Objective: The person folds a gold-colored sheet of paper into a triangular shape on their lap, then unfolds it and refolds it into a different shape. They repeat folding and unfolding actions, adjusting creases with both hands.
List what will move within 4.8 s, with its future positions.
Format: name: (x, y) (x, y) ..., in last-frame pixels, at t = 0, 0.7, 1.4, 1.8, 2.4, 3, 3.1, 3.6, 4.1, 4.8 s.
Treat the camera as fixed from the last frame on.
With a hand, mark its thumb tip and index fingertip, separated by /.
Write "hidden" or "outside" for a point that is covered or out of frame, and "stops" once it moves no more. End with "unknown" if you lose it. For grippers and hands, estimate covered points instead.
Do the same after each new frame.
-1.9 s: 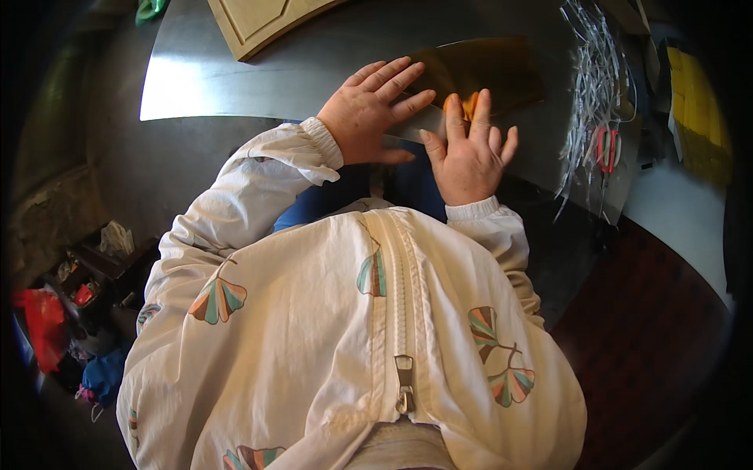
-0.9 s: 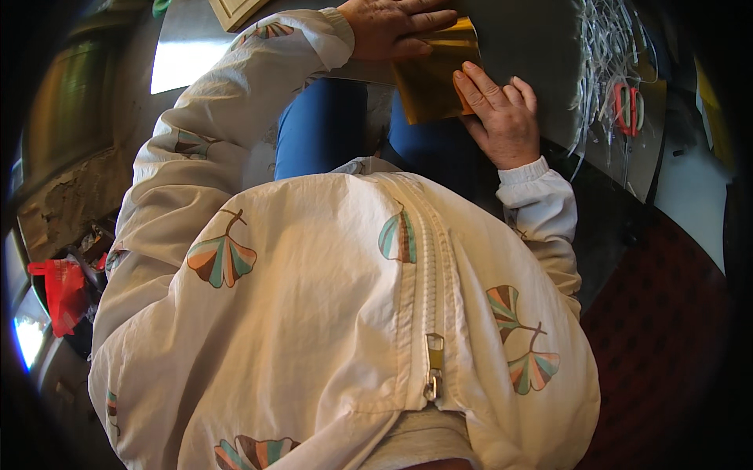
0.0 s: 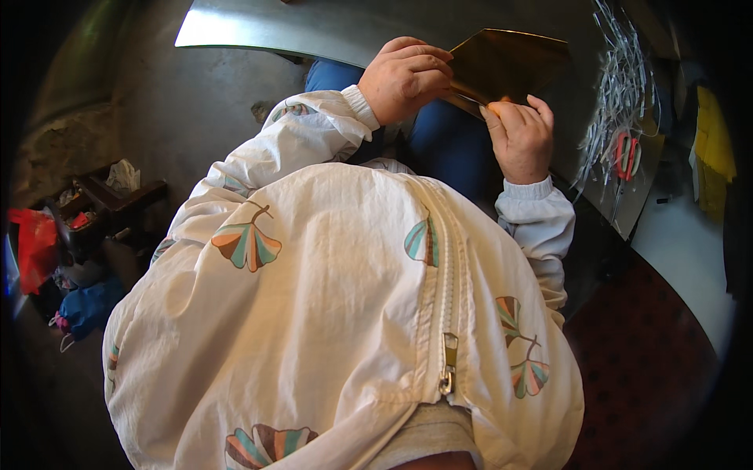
gold foil paper sheet: (500, 70) (496, 56) (498, 47) (492, 43) (484, 39) (475, 39) (473, 39) (474, 39) (471, 48) (471, 48)
left hand: (443, 90)/(449, 82) (435, 73)/(429, 67) (447, 69)/(438, 65) (445, 66)/(437, 65) (420, 62)/(412, 54) (416, 73)/(406, 68) (416, 73)/(404, 70) (410, 73)/(406, 66) (417, 117)/(438, 96) (414, 112)/(435, 91)
right hand: (483, 111)/(492, 106) (488, 62)/(493, 73) (492, 54)/(493, 63) (483, 45)/(488, 55) (477, 30)/(485, 39) (472, 37)/(481, 43) (466, 32)/(477, 40) (461, 31)/(474, 37) (461, 34)/(472, 37) (464, 37)/(472, 38)

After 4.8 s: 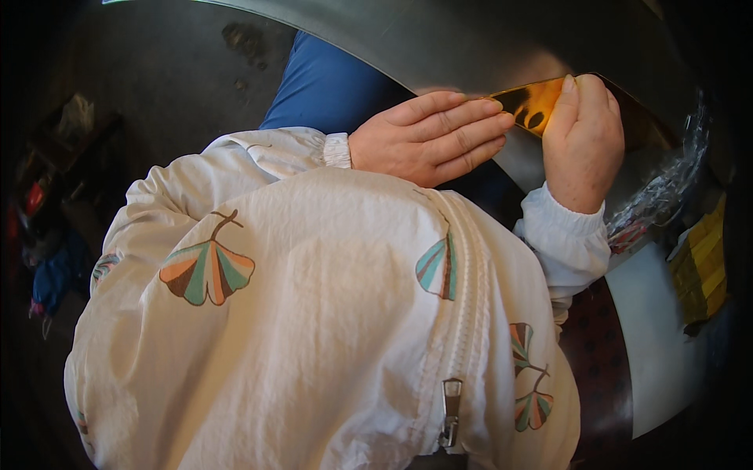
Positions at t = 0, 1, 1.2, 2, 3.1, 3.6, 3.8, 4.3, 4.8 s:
gold foil paper sheet: (567, 108) (580, 113) (580, 113) (578, 113) (593, 105) (566, 139) (552, 157) (532, 116) (537, 136)
left hand: (456, 146)/(495, 135) (469, 133)/(504, 124) (470, 133)/(505, 122) unknown
right hand: (564, 80)/(572, 87) (563, 84)/(567, 96) (570, 87)/(572, 95) (567, 89)/(570, 96) (564, 78)/(578, 94) (576, 181)/(621, 183) (591, 188)/(618, 162) (566, 167)/(582, 154) (518, 169)/(533, 154)

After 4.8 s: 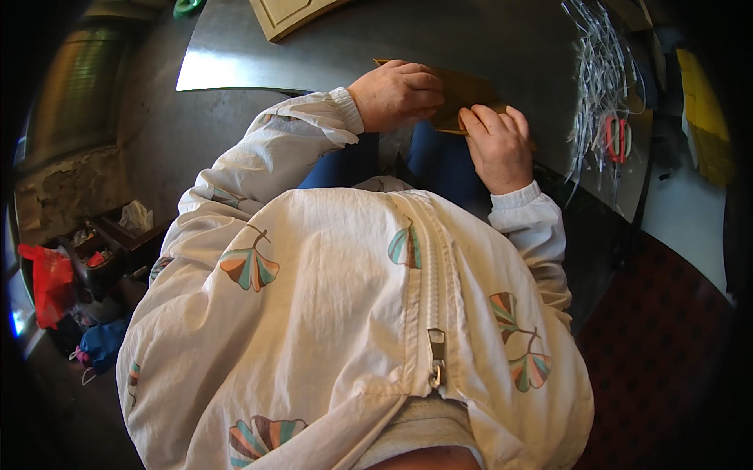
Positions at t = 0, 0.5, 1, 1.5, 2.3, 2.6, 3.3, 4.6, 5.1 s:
gold foil paper sheet: (459, 99) (455, 91) (455, 95) (452, 95) (451, 97) (452, 98) (468, 96) (430, 59) (448, 45)
left hand: (423, 111)/(438, 97) (428, 97)/(431, 90) (432, 92)/(429, 84) (430, 93)/(426, 83) (427, 97)/(435, 83) (438, 127)/(469, 98) (430, 156)/(471, 99) (405, 129)/(419, 108) (432, 73)/(442, 64)
right hand: (468, 132)/(465, 111) (487, 98)/(487, 98) (495, 95)/(504, 104) (492, 93)/(505, 101) (492, 93)/(507, 97) (490, 91)/(506, 96) (451, 139)/(473, 110) (434, 117)/(430, 98) (466, 83)/(460, 70)

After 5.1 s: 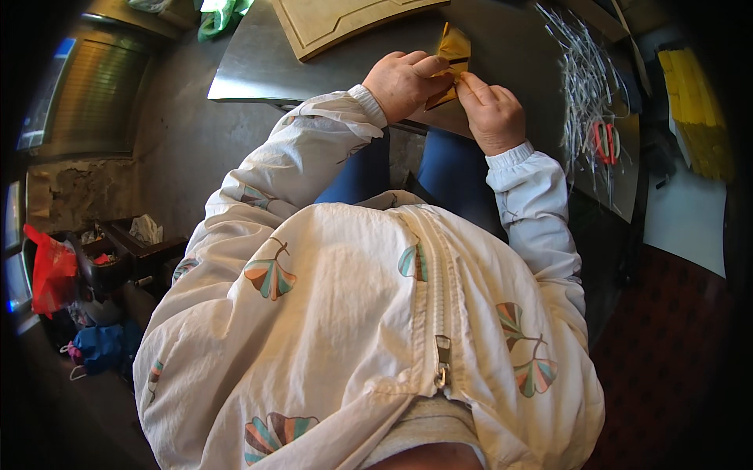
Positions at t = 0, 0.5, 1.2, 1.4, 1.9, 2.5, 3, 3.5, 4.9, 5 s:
gold foil paper sheet: (449, 67) (440, 93) (444, 84) (443, 81) (445, 79) (446, 74) (441, 88) stops
left hand: (437, 93)/(445, 84) (417, 130)/(438, 117) (425, 123)/(426, 112) (427, 119)/(423, 110) (421, 117)/(420, 108) (432, 162)/(448, 117) (427, 167)/(446, 118) (435, 169)/(445, 119) stops
right hand: (466, 99)/(460, 88) (447, 139)/(445, 126) (451, 125)/(454, 125) (452, 119)/(456, 123) (453, 108)/(460, 119) (453, 107)/(458, 119) (471, 101)/(451, 86) (470, 102)/(451, 94) stops

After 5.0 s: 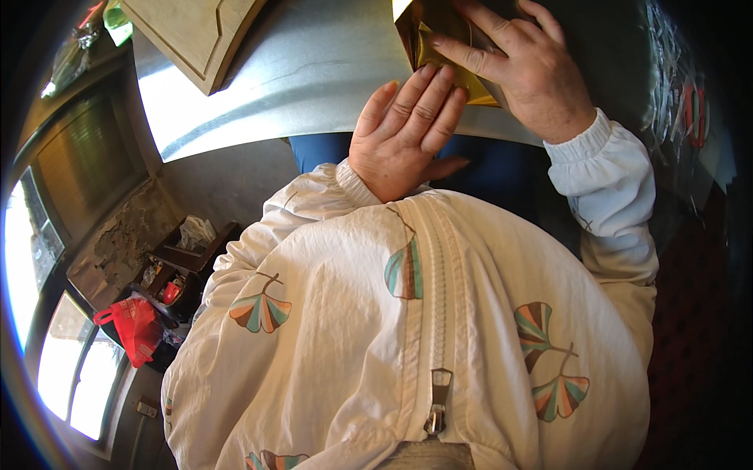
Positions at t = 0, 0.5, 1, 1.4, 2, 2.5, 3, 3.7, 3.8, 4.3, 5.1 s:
gold foil paper sheet: (438, 45) (445, 50) (447, 41) (447, 31) (444, 21) (443, 20) (443, 25) (438, 33) (438, 37) (427, 44) (440, 18)
left hand: (459, 158)/(461, 89) (473, 169)/(483, 99) (466, 164)/(484, 102) (464, 167)/(486, 103) (465, 162)/(482, 102) (446, 160)/(457, 101) (436, 158)/(445, 100) (451, 166)/(465, 101) (456, 166)/(468, 94) (456, 166)/(470, 94) (472, 166)/(485, 91)
right hand: (492, 60)/(454, 49) (487, 62)/(454, 50) (482, 61)/(444, 43) (481, 65)/(447, 46) (465, 70)/(438, 42) (467, 67)/(437, 43) (469, 63)/(437, 39) (476, 59)/(434, 36) (488, 62)/(450, 43) (493, 51)/(452, 33) (475, 43)/(438, 29)

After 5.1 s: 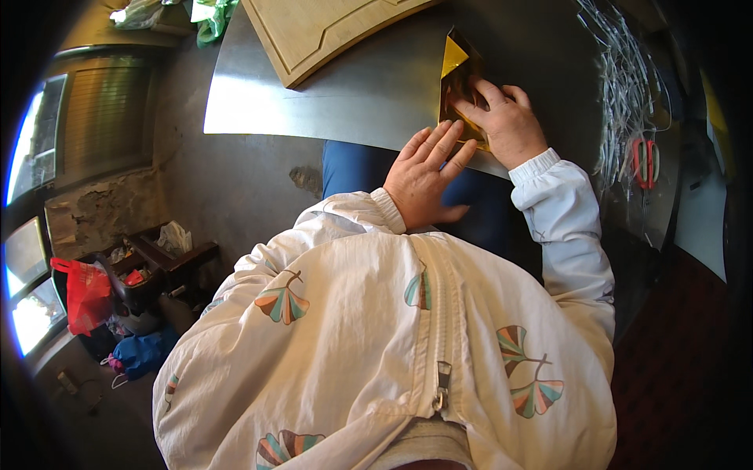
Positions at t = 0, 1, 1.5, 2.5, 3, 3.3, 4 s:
gold foil paper sheet: (460, 92) (463, 88) (471, 102) (482, 105) (481, 106) (479, 106) (483, 92)
left hand: (461, 204)/(480, 145) (445, 126)/(437, 91) (447, 157)/(458, 123) (467, 154)/(481, 99) (462, 176)/(484, 106) (455, 161)/(477, 131) (461, 117)/(465, 99)
right hand: (479, 114)/(456, 100) (475, 106)/(452, 93) (498, 148)/(507, 110) (482, 106)/(486, 109) (479, 166)/(479, 129) (475, 168)/(479, 130) (488, 125)/(489, 124)

